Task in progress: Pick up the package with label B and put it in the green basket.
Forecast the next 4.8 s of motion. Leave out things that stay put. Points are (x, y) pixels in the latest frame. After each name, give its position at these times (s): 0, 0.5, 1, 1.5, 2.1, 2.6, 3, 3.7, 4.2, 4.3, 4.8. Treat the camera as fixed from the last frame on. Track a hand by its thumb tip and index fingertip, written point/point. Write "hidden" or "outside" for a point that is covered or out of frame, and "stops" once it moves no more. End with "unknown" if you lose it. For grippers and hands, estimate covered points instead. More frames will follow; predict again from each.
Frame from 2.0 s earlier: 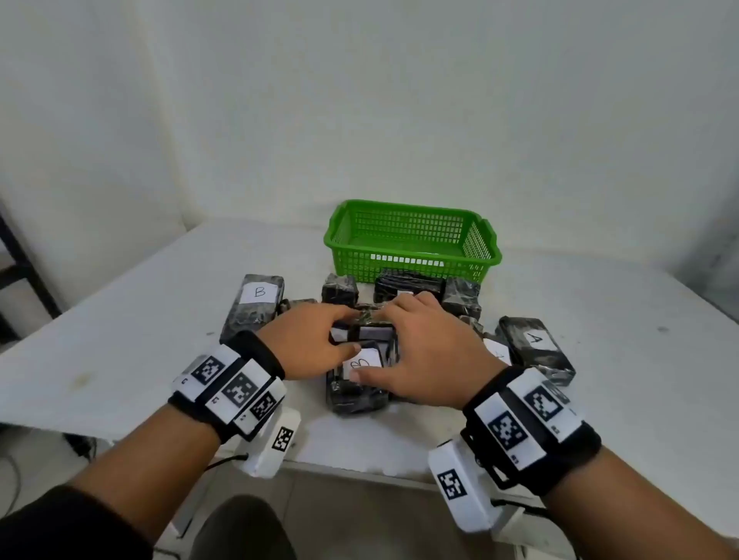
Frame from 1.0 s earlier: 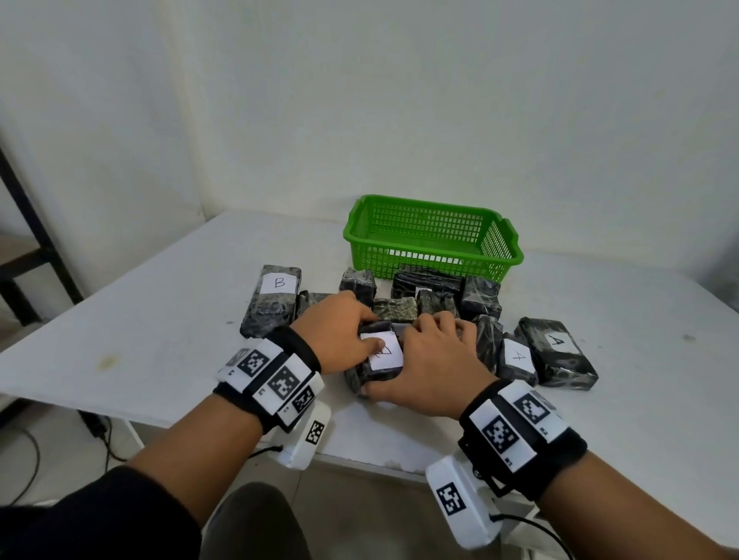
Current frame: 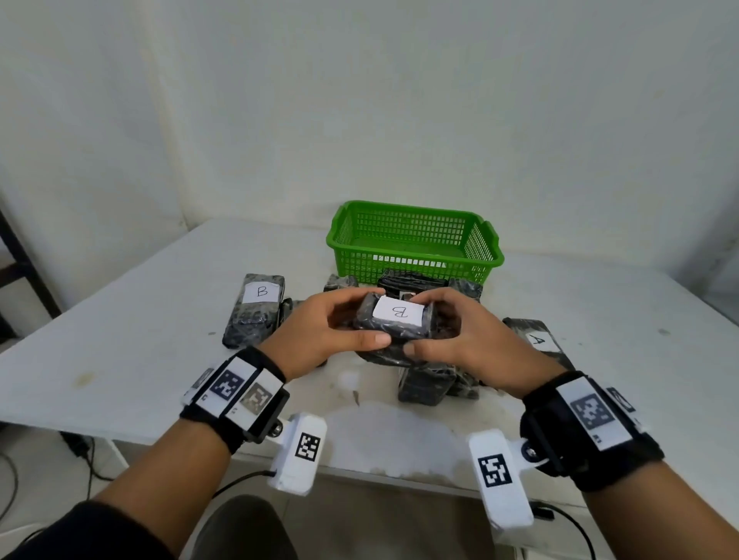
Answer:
small black wrapped package labeled B: (395, 318) (410, 314) (409, 310) (407, 306) (412, 303) (418, 309) (425, 317) (421, 312) (422, 312) (426, 312) (418, 301)
left hand: (384, 341)/(383, 292) (403, 338)/(399, 299) (397, 329)/(399, 299) (395, 326)/(395, 292) (402, 335)/(395, 280) (409, 329)/(404, 286) (410, 336)/(406, 283) (410, 335)/(406, 283) (411, 337)/(410, 291) (416, 336)/(413, 293) (412, 329)/(404, 277)
right hand: (403, 352)/(411, 304) (414, 338)/(424, 298) (414, 330)/(420, 299) (423, 329)/(425, 296) (410, 337)/(421, 285) (426, 318)/(423, 299) (421, 314)/(423, 293) (419, 316)/(420, 292) (419, 325)/(418, 295) (417, 319)/(421, 296) (416, 303)/(416, 289)

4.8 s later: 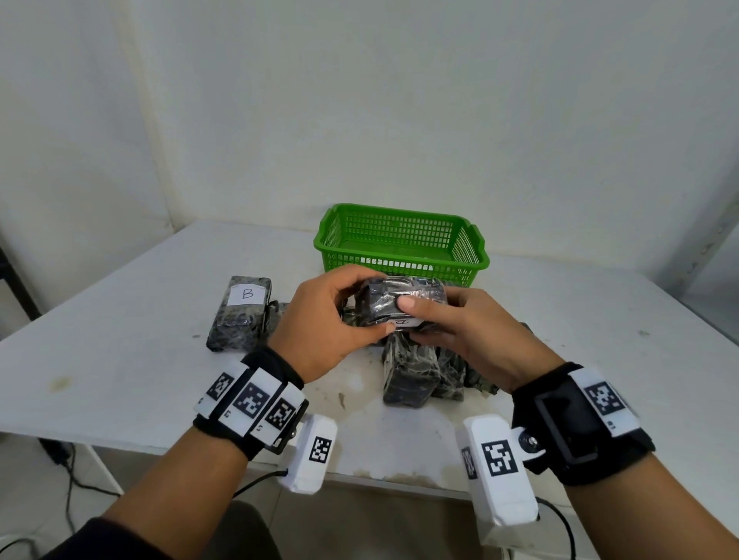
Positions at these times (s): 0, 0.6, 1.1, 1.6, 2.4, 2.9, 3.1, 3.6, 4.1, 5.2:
small black wrapped package labeled B: (401, 303) (404, 305) (408, 309) (400, 297) (409, 310) (407, 316) (404, 314) (406, 317) (398, 307) (414, 311)
left hand: (395, 331)/(387, 279) (401, 348)/(388, 272) (399, 346)/(392, 283) (393, 335)/(384, 276) (401, 320)/(396, 273) (390, 322)/(393, 282) (389, 320)/(390, 280) (392, 324)/(394, 282) (396, 334)/(398, 280) (405, 336)/(402, 289)
right hand: (398, 304)/(400, 291) (412, 322)/(410, 282) (411, 329)/(412, 289) (415, 334)/(410, 279) (408, 310)/(407, 299) (403, 316)/(402, 298) (408, 327)/(405, 307) (406, 304)/(406, 293) (403, 327)/(401, 299) (400, 328)/(401, 304)

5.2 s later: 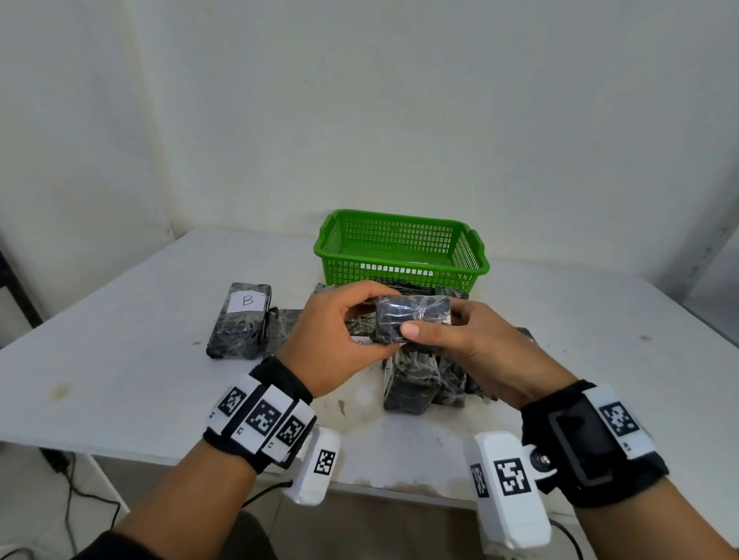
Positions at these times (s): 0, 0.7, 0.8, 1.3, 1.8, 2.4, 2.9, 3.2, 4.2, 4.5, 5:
small black wrapped package labeled B: (413, 318) (416, 313) (413, 313) (420, 315) (420, 317) (423, 312) (427, 309) (430, 318) (418, 309) (421, 291) (412, 236)
left hand: (404, 343)/(401, 296) (414, 340)/(407, 289) (408, 333)/(405, 290) (419, 344)/(413, 281) (422, 358)/(406, 276) (416, 332)/(406, 284) (416, 332)/(411, 283) (415, 339)/(411, 292) (418, 311)/(410, 264) (413, 283)/(409, 274) (384, 201)/(373, 218)
right hand: (400, 335)/(400, 310) (407, 311)/(402, 295) (406, 321)/(399, 301) (407, 319)/(410, 291) (426, 301)/(418, 277) (421, 314)/(424, 284) (431, 295)/(411, 294) (423, 315)/(416, 302) (423, 288)/(429, 288) (424, 277)/(433, 267) (410, 224)/(414, 236)

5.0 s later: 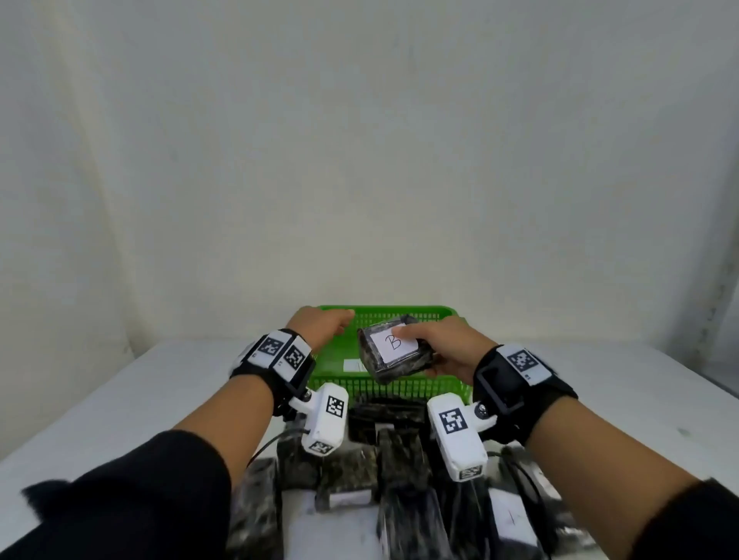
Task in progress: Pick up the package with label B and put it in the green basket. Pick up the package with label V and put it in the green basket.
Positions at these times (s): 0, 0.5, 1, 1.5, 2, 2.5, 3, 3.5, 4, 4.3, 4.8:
small black wrapped package labeled B: (395, 348) (361, 319) (348, 337) (341, 341) stops
black wrapped package labeled V: (255, 508) (255, 508) (255, 508) (255, 508) (255, 508) (255, 508) (255, 508) (255, 508) (255, 508) (237, 530) (240, 513)
left hand: (359, 309)/(349, 325) (321, 312)/(319, 317) (310, 334)/(304, 332) (311, 335)/(304, 332) (314, 331)/(306, 330) (327, 274)/(313, 275) (331, 289)/(312, 261) (318, 358)/(306, 319) (262, 468)/(256, 389) (208, 525)/(232, 495) (242, 540)/(253, 496)
right hand: (391, 334)/(398, 344) (359, 305)/(367, 312) (356, 329)/(362, 331) (341, 333)/(353, 336) (343, 325)/(356, 333) (343, 283)/(362, 264) (338, 300)/(366, 262) (314, 365)/(354, 304) (267, 480)/(306, 381) (241, 548)/(283, 456) (241, 542)/(276, 484)

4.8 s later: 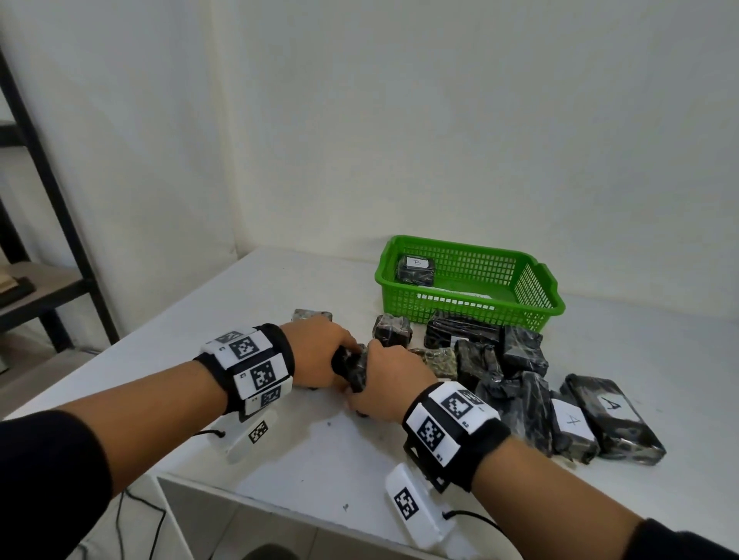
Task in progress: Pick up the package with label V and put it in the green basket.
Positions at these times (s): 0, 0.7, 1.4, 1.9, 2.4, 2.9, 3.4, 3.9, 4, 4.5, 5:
black wrapped package labeled V: (353, 369) (430, 335) (486, 331) stops
left hand: (351, 389)/(355, 365) (416, 332)/(420, 322) (474, 329)/(476, 322) (479, 329)/(480, 323) (474, 332)/(470, 326) (473, 327)/(470, 320) (470, 330)/(468, 307) (474, 321)/(479, 316) (475, 326)/(474, 317) (472, 323)/(473, 309) (478, 329)/(477, 309)
right hand: (348, 393)/(371, 362) (442, 331)/(439, 322) (505, 331)/(495, 320) (493, 320)/(490, 316) (498, 326)/(491, 317) (497, 325)/(491, 314) (499, 328)/(503, 309) (502, 325)/(501, 314) (501, 325)/(498, 318) (498, 338)/(499, 321) (496, 324)/(498, 313)

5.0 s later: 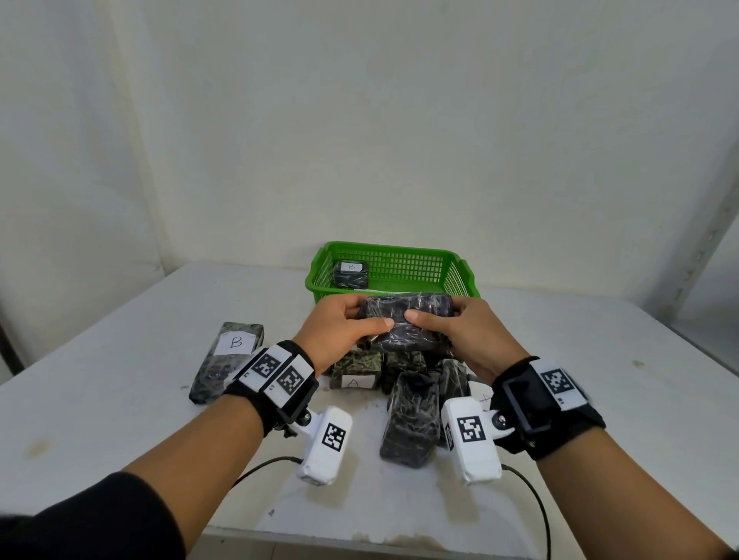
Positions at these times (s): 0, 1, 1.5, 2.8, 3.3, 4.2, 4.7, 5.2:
left hand: (392, 323)/(392, 305) (398, 334)/(398, 329) (393, 326)/(393, 311) (385, 327)/(388, 309) (384, 325)/(386, 310) (399, 330)/(386, 302) (399, 316)/(403, 308) (393, 311)/(405, 304)
right hand: (407, 317)/(411, 307) (418, 328)/(414, 320) (416, 325)/(412, 316) (413, 315)/(415, 311) (404, 333)/(409, 313) (407, 294)/(393, 307) (410, 305)/(390, 309) (404, 318)/(395, 307)

